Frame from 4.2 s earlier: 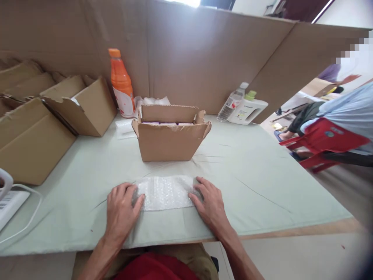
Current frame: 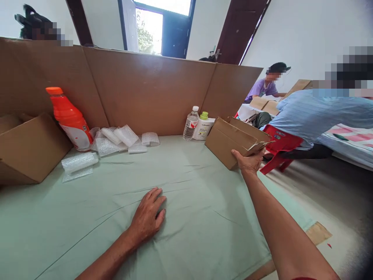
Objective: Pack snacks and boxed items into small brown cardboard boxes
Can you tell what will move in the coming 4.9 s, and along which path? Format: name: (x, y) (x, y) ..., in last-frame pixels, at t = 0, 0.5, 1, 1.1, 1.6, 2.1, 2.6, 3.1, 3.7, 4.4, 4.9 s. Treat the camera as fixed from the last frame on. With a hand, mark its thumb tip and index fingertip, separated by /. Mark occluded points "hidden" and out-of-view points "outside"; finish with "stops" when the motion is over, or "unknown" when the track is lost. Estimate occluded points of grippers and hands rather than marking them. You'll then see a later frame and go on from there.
small cardboard box with pale contents: (234, 142) (226, 141) stops
small cardboard box with white boxed item: (32, 149) (32, 149) (32, 149) (23, 144) (26, 145) (20, 195) (46, 216) (101, 175) (99, 154) stops
long bubble wrap strip: (80, 165) (80, 165) (80, 165) (80, 165) (80, 158) (157, 160) (170, 157) (170, 157) (170, 157) (154, 201) (137, 261)
left hand: (160, 209)/(165, 199) (161, 212)/(161, 205) (8, 160)/(1, 141) outside outside/(1, 138) outside outside (69, 200)/(66, 188) (88, 184)/(79, 172) (114, 221)/(105, 189) outside

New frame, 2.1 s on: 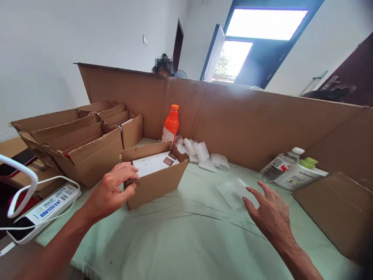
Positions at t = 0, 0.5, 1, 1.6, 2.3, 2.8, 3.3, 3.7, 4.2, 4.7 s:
small cardboard box with white boxed item: (154, 173) (158, 195) (194, 183) (197, 166) stops
long bubble wrap strip: (236, 193) (252, 198) (252, 198) (252, 198) (283, 251) outside outside (207, 272) (218, 243) (216, 238)
left hand: (134, 181)/(138, 184) (131, 213)/(120, 192) (173, 192)/(166, 180) (174, 183)/(167, 170) (210, 234)/(216, 203) outside outside outside (201, 233)/(198, 235) (184, 278)/(206, 265)
right hand: (243, 196)/(241, 189) (187, 227)/(186, 201) (216, 208)/(213, 199) (225, 197)/(224, 185) (317, 255)/(294, 246) (262, 212)/(251, 209) (217, 270)/(206, 270) (243, 225)/(236, 212) (248, 260)/(239, 247) outside

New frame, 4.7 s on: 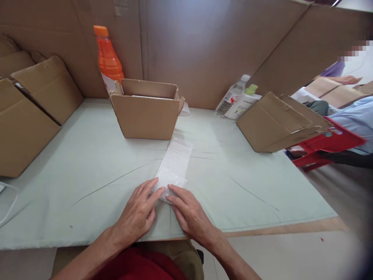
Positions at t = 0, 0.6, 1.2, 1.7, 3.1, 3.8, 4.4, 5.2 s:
long bubble wrap strip: (174, 169) (170, 173) (169, 184) (168, 190) (155, 198) (159, 192) (167, 78) (132, 94)
left hand: (148, 204)/(165, 190) (150, 202)/(160, 202) (154, 208)/(164, 197) (154, 208)/(163, 191) (149, 208)/(152, 183) (145, 199)/(158, 175) (132, 139)/(125, 121) (132, 139)/(127, 121)
right hand: (178, 206)/(166, 198) (176, 205)/(169, 202) (174, 213)/(168, 204) (175, 213)/(170, 203) (155, 211)/(156, 184) (163, 195)/(160, 183) (164, 73)/(171, 71) (130, 100)/(134, 100)

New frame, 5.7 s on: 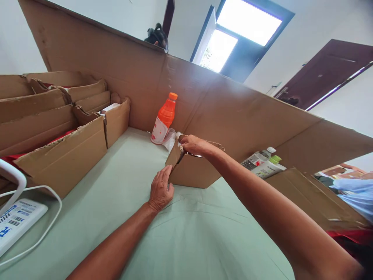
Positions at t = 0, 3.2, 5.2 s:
small cardboard box with white boxed item: (194, 166) outside hidden
small cardboard box with red snack packets: (65, 156) hidden (125, 190)
left hand: (168, 183)/(172, 166) outside (111, 206)/(124, 197)
right hand: (181, 148)/(179, 150) outside unknown

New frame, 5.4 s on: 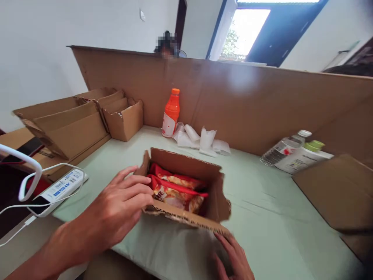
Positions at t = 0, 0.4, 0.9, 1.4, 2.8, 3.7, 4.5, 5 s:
small cardboard box with red snack packets: (182, 194) (191, 203) (185, 162) (186, 161) (184, 161) (189, 163) stops
short bubble wrap strip: (207, 141) (207, 141) (207, 141) (208, 136) (228, 200) (216, 213) (215, 213) (210, 224)
left hand: (137, 201)/(151, 204) (154, 210)/(157, 193) (169, 176)/(163, 166) (168, 177)/(162, 173) (160, 179)/(159, 163) (192, 241)/(208, 231) (199, 242)/(212, 235) (198, 229)/(202, 219)

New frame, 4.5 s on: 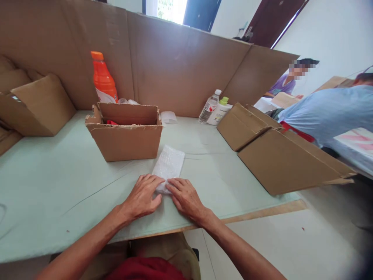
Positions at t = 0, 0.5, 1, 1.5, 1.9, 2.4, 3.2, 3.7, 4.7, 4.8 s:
small cardboard box with red snack packets: (126, 134) (126, 134) (126, 134) (126, 134) (126, 134) (126, 134) (128, 130) (125, 128) (136, 133) (136, 132)
short bubble wrap strip: (168, 168) (166, 177) (163, 171) (165, 186) (162, 188) (153, 185) (104, 98) (110, 123) hidden hidden
left hand: (156, 194)/(165, 185) (154, 186)/(158, 177) (154, 181)/(155, 169) (151, 188)/(155, 178) (153, 194)/(152, 170) (142, 179)/(144, 162) (104, 148)/(105, 133) (102, 149)/(103, 132) (108, 144)/(97, 133) (110, 144)/(104, 136)
right hand: (172, 194)/(164, 187) (178, 187)/(175, 181) (173, 189)/(165, 183) (172, 185)/(171, 178) (170, 194)/(170, 187) (169, 183)/(168, 179) (139, 110)/(142, 105) (134, 133)/(127, 132) (154, 148)/(159, 138) (148, 145)/(152, 137)

